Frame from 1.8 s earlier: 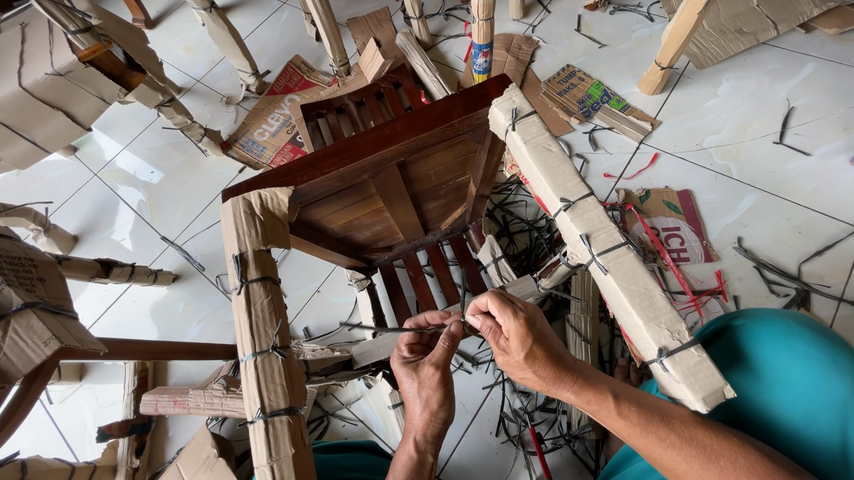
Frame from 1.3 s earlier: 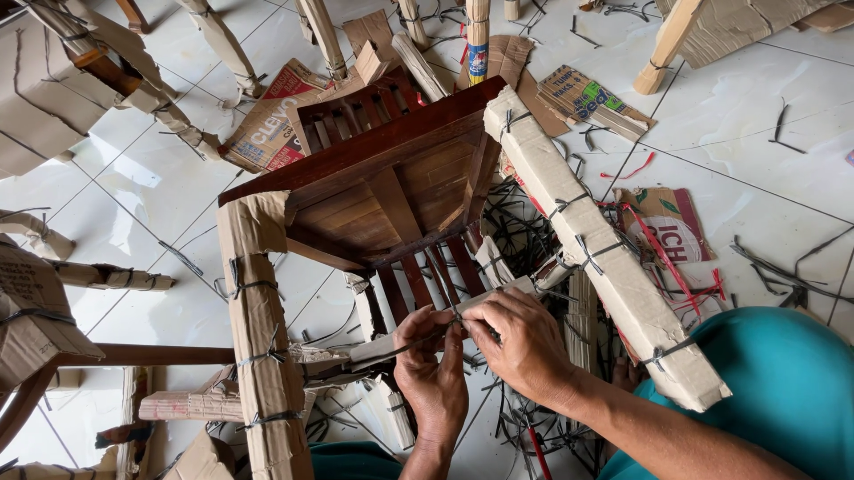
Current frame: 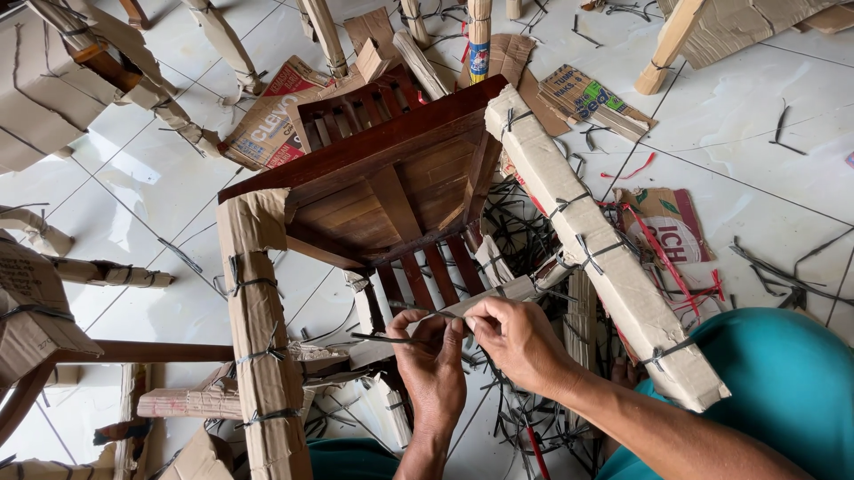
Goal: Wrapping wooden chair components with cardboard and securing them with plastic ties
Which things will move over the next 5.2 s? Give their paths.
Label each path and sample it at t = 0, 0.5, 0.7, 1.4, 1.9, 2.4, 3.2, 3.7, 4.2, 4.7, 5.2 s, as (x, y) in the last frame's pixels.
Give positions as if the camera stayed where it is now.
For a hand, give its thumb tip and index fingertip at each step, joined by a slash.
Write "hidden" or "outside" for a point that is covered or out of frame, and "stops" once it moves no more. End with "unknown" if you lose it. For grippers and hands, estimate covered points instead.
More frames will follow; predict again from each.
black plastic tie strip: (451, 328) (459, 319) (456, 318) (465, 316) (461, 317) (462, 330) (467, 321) (466, 323) (465, 319) (464, 321) (456, 325)
left hand: (456, 323)/(426, 320) (457, 322)/(429, 320) (453, 321)/(434, 317) (459, 323)/(459, 311) (454, 322)/(458, 322) (453, 319)/(456, 327) (456, 340)/(464, 313) (460, 343)/(464, 319) (452, 339)/(460, 313) (460, 327)/(463, 326) (451, 325)/(462, 330)
right hand: (472, 324)/(482, 338) (476, 321)/(478, 325) (481, 319)/(484, 324) (484, 318)/(482, 317) (467, 324)/(473, 313) (477, 322)/(481, 329) (476, 324)/(475, 325) (476, 325)/(474, 326) (471, 319)/(484, 333) (473, 315)/(472, 315) (472, 321)/(462, 316)

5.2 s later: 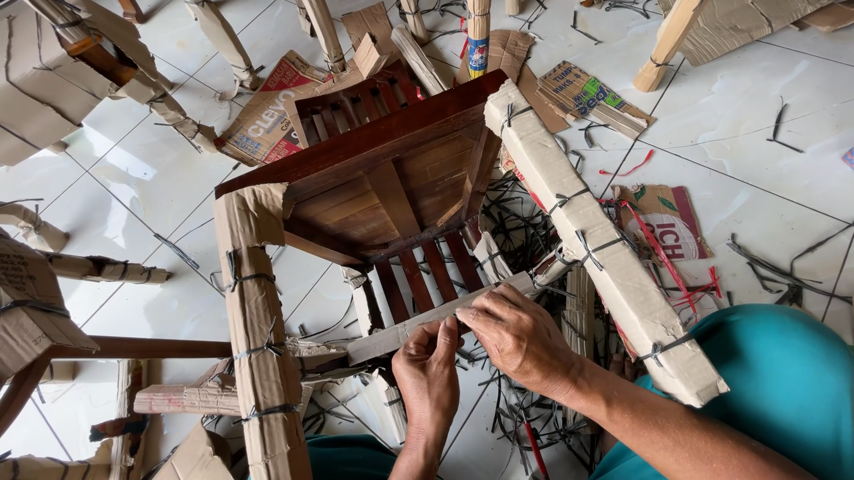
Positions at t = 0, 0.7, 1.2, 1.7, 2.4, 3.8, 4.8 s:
right hand: (471, 316)/(461, 311) (472, 320)/(468, 310) (464, 320)/(468, 319) (484, 322)/(485, 327) (476, 319)/(480, 324) (468, 320)/(471, 328) (476, 321)/(477, 322)

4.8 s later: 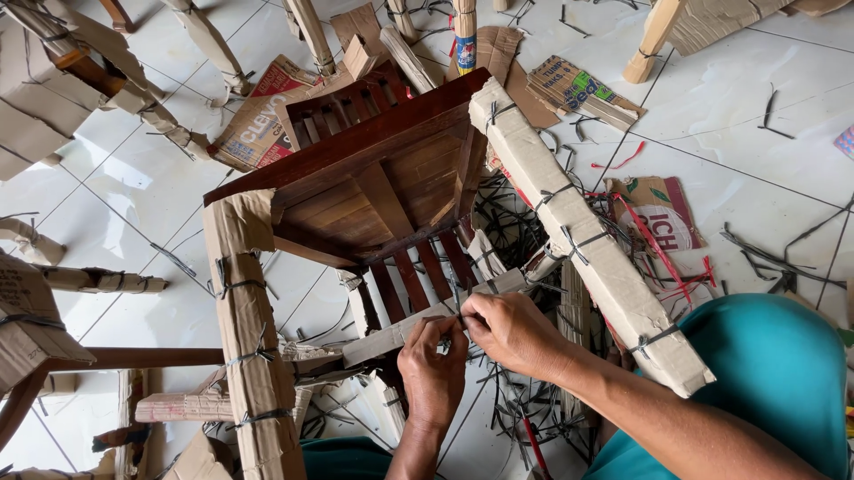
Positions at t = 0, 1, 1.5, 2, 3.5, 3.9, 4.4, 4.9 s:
right hand: (468, 320)/(469, 321) (461, 318)/(465, 323) (469, 309)/(468, 311) (464, 307)/(449, 295) (463, 308)/(466, 313) stops

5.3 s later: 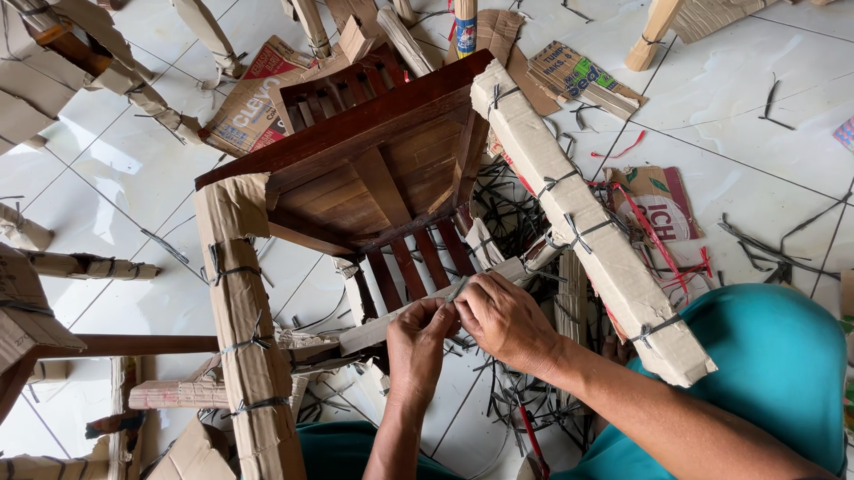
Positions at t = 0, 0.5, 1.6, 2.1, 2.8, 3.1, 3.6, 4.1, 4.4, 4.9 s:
black plastic tie strip: (451, 300) (450, 306) (448, 305) (445, 310) (447, 322) (447, 304) (448, 304) (447, 299) (447, 301) (438, 315)
left hand: (451, 306)/(458, 312) (443, 320)/(448, 323) (442, 314)/(448, 318) (441, 319)/(443, 323) (442, 326)/(444, 329) (446, 317)/(450, 320) (451, 310)/(457, 316) (451, 304)/(456, 311) (450, 308)/(452, 316) (436, 323)/(433, 327)
right hand: (457, 299)/(463, 304) (457, 305)/(460, 310) (454, 309)/(461, 307) (460, 311)/(456, 308) (460, 316)/(459, 319) (459, 308)/(461, 313) (458, 302)/(460, 306) (462, 301)/(465, 307) (457, 303)/(460, 307) (452, 311)/(453, 314)

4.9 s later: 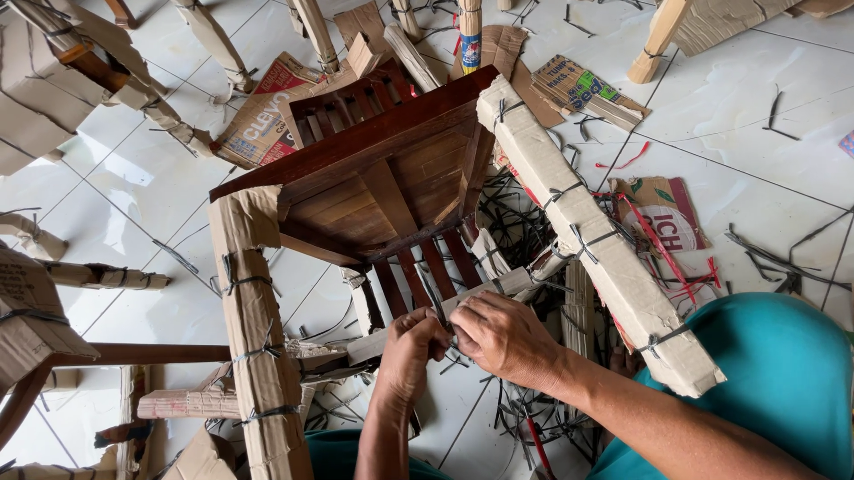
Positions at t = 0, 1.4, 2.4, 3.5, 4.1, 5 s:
black plastic tie strip: (446, 325) (452, 316) (460, 324) (441, 308) (356, 319) (359, 295)
left hand: (444, 333)/(440, 338) (448, 322)/(454, 324) (452, 334)/(452, 337) (397, 305)/(409, 314) (326, 310)/(339, 315) (378, 305)/(380, 325)
right hand: (459, 322)/(461, 325) (468, 322)/(468, 320) (470, 316)/(473, 321) (475, 319)/(475, 316) (500, 325)/(484, 320) (444, 367)/(442, 394)

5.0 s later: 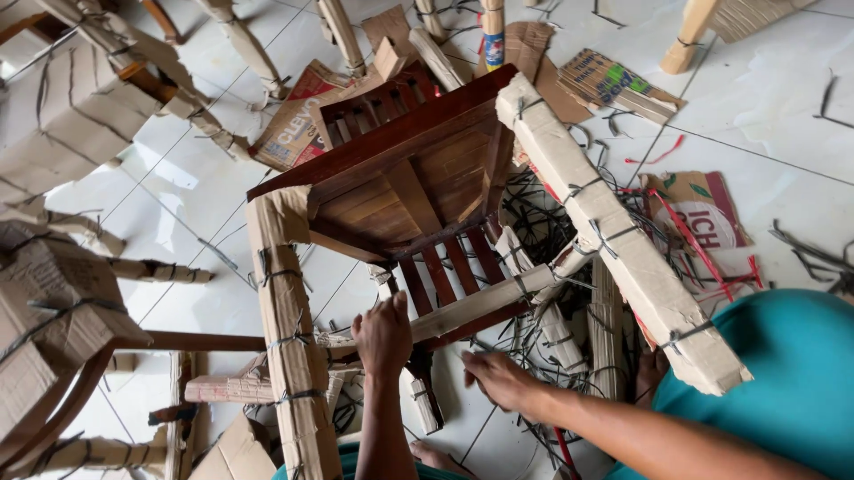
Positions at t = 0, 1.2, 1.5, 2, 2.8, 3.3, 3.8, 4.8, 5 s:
black plastic tie strip: (387, 287) (404, 352) (402, 339) (399, 320) (403, 334) (401, 334) (404, 332) (399, 329) (398, 328)
left hand: (405, 296)/(407, 317) (399, 352)/(406, 356) (398, 347)/(408, 350) (400, 330)/(410, 333) (399, 331)/(403, 338) (399, 328)/(399, 362) (415, 331)/(402, 361) (396, 335)/(399, 331) (400, 329)/(397, 331)
right hand: (470, 358)/(468, 385) (428, 391)/(410, 372) (421, 344)/(414, 348) (398, 317)/(398, 316) (419, 318)/(419, 320) (405, 329)/(408, 344) (417, 351)/(403, 344) (411, 335)/(402, 326) (411, 336)/(403, 335)

